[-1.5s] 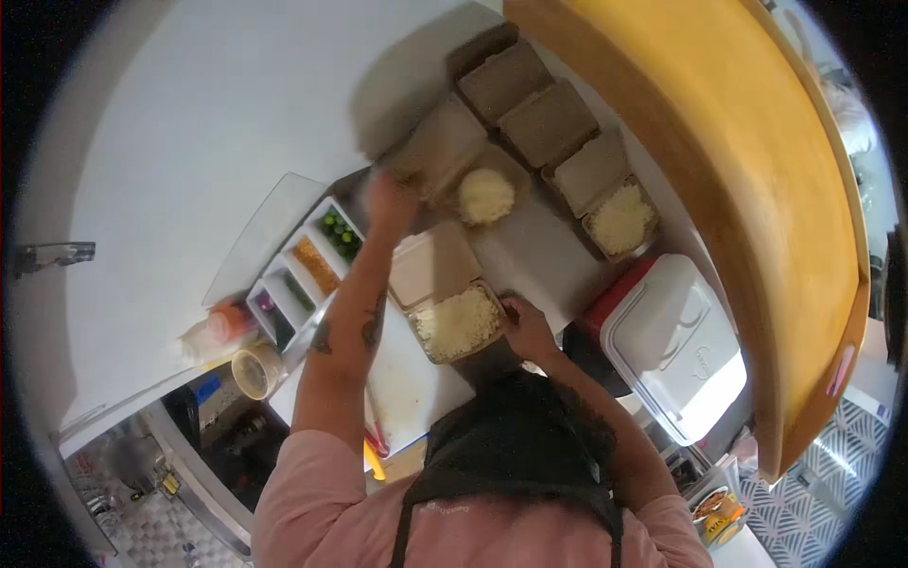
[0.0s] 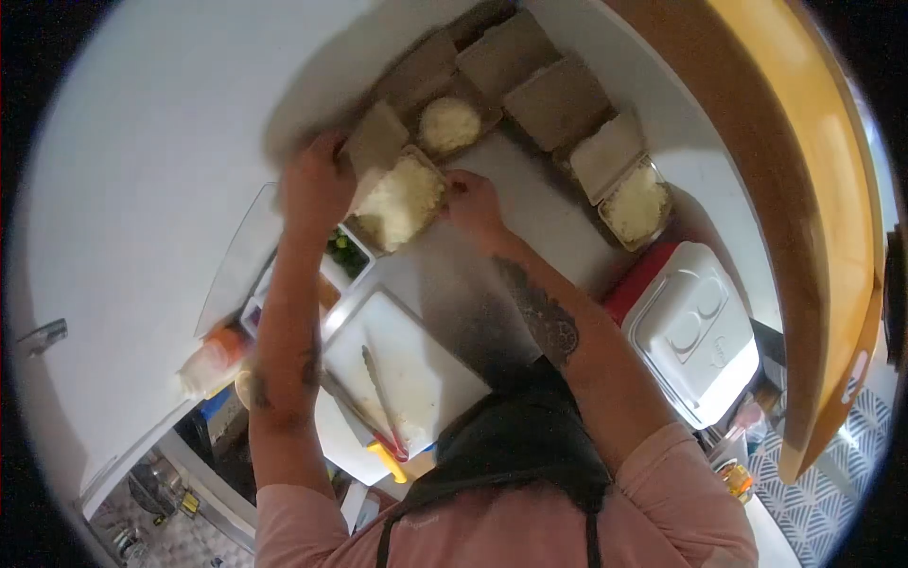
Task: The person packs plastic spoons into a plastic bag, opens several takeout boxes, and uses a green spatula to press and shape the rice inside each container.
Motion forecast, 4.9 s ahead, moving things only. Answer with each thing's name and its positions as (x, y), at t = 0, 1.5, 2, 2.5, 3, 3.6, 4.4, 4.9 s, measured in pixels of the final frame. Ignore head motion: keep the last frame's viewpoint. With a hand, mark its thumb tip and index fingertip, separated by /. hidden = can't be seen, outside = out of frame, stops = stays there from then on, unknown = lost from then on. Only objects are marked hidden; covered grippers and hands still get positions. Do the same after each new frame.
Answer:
brown takeout box with rice: (389, 185) (367, 181) stops
left hand: (345, 153)/(344, 134) (358, 322)/(320, 317) (620, 406)/(619, 395) (693, 326)/(691, 317) (686, 353)/(680, 342) (454, 186)/(440, 157) (439, 166)/(444, 145) (438, 200)/(439, 172)
right hand: (445, 193)/(442, 179) (677, 401)/(697, 385) (701, 401)/(709, 382) (799, 387)/(799, 376) (777, 398)/(793, 382) (561, 301)/(556, 283) (454, 172)/(456, 169) (457, 185)/(456, 191)

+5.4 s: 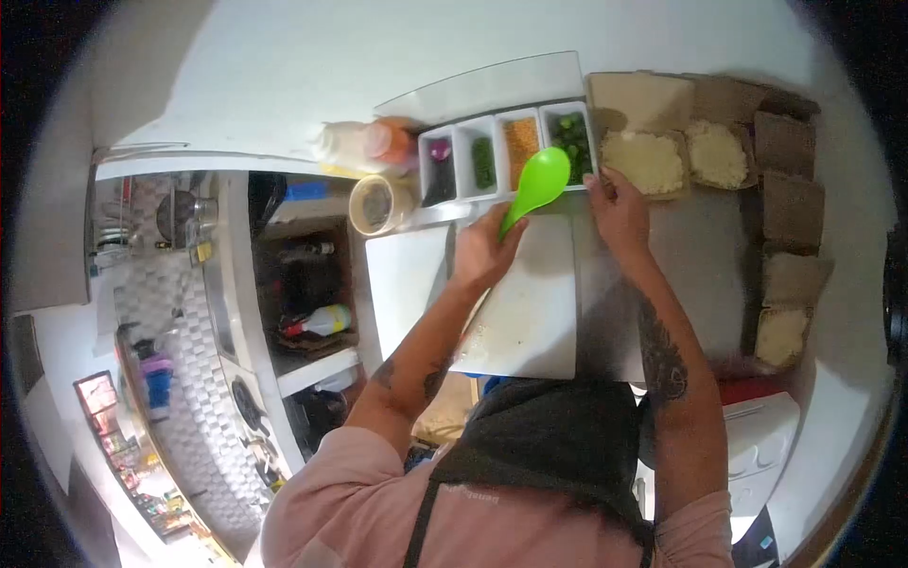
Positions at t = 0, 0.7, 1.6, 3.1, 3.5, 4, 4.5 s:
brown takeout box with rice: (787, 315) (787, 315) (787, 315) (787, 315) (787, 315) (791, 316) (743, 311)
green plastic rice spatula: (539, 183) (540, 177) (706, 159) (710, 142) (727, 163) (822, 239) (777, 259)
left hand: (526, 224)/(514, 208) (522, 222)/(515, 198) (686, 173)/(685, 164) (698, 165)/(696, 161) (705, 188)/(710, 174) (792, 267)/(792, 238) (733, 280)/(739, 256)
right hand: (590, 179)/(599, 179) (599, 189)/(605, 191) (718, 188)/(726, 181) (726, 187)/(740, 181) (733, 248)/(733, 246) (766, 344)/(771, 341) (715, 342)/(731, 337)

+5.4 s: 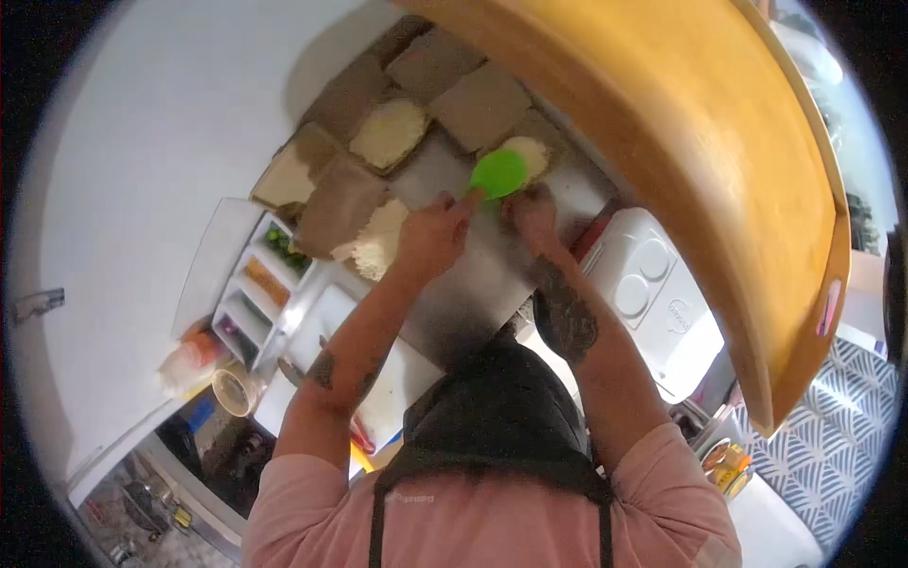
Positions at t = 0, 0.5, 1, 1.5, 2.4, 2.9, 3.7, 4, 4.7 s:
brown takeout box with rice: (502, 133) (474, 189) (472, 189) (472, 185) (465, 185) (461, 179) (420, 155) stops
brown takeout box with rice: (433, 65) (433, 65) (433, 65) (433, 65) (433, 65) (433, 65) (433, 65) (466, 93) (528, 171)
green plastic rice spatula: (494, 177) (494, 199) (466, 210) (499, 209) (484, 179) (477, 185) (388, 94) (383, 98) (436, 115)
left hand: (462, 223)/(473, 188) (470, 233)/(476, 214) (447, 247)/(450, 229) (473, 240)/(482, 219) (461, 208)/(469, 197) (450, 221)/(447, 199) (373, 144)/(362, 133) (362, 149)/(353, 138) (426, 163)/(410, 136)
right hand: (513, 194)/(520, 187) (495, 245)/(499, 242) (510, 218)/(519, 212) (513, 226)/(518, 212) (508, 226)/(516, 209) (497, 223)/(508, 204) (461, 199)/(462, 190) (489, 134)/(499, 131) (528, 217)/(541, 208)

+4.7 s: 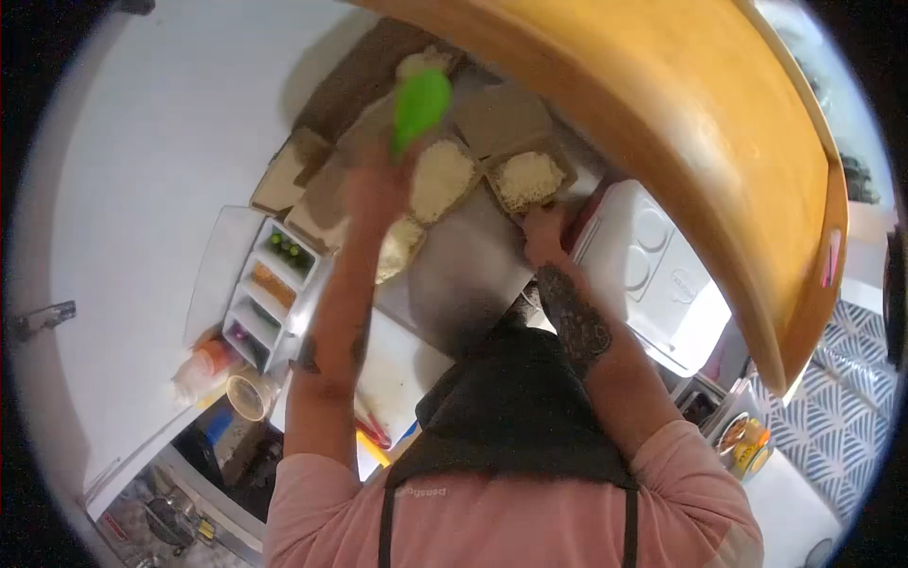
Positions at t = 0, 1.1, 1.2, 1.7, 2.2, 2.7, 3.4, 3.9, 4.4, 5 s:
brown takeout box with rice: (516, 153) (544, 199) (541, 200) (541, 178) (531, 167) (522, 171) (570, 140) stops
brown takeout box with rice: (409, 54) (409, 54) (409, 54) (409, 54) (409, 54) (409, 54) (409, 54) (409, 54) (410, 64) (434, 76)
green plastic rice spatula: (418, 108) (526, 183) (516, 188) (517, 201) (483, 155) (458, 86) (411, 125) (385, 260) (396, 246) (382, 51)
left hand: (414, 154)/(396, 130) (506, 195)/(509, 184) (493, 203)/(497, 193) (482, 223)/(497, 209) (470, 197)/(470, 172) (486, 105)/(471, 104) (450, 162)/(450, 149) (400, 296)/(407, 290) (410, 281)/(409, 272) (365, 96)/(357, 79)
right hand: (522, 200)/(535, 191) (534, 207)/(550, 194) (535, 207)/(550, 195) (534, 210)/(539, 202) (511, 205)/(505, 202) (511, 225)/(504, 223) (545, 156)/(539, 149) (454, 119)/(459, 113) (469, 117)/(481, 106) (479, 118)/(478, 115)

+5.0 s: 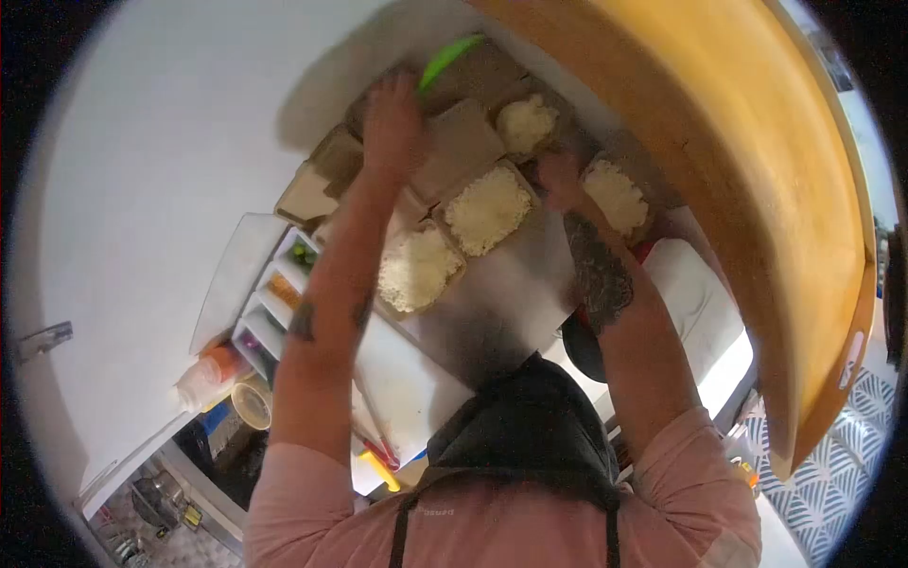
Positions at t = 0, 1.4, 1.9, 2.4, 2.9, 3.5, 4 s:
brown takeout box with rice: (372, 111) (421, 113) (427, 103) stops
brown takeout box with rice: (511, 104) (522, 114) (521, 117) (540, 98) (526, 286) (495, 304) (496, 313)
green plastic rice spatula: (445, 58) (459, 50) (466, 60) (490, 40) (499, 202) (442, 325) (471, 352)
left hand: (420, 108)/(412, 87) (443, 69)/(432, 83) (470, 66)/(465, 49) (501, 40)/(501, 9) (469, 225)/(459, 198) (453, 351)/(428, 321) (480, 378)/(451, 349)
right hand: (532, 144)/(530, 139) (540, 171)/(548, 165) (548, 165)/(551, 153) (588, 147)/(590, 137) (537, 322)/(548, 301) (541, 317)/(541, 301) (531, 337)/(537, 310)

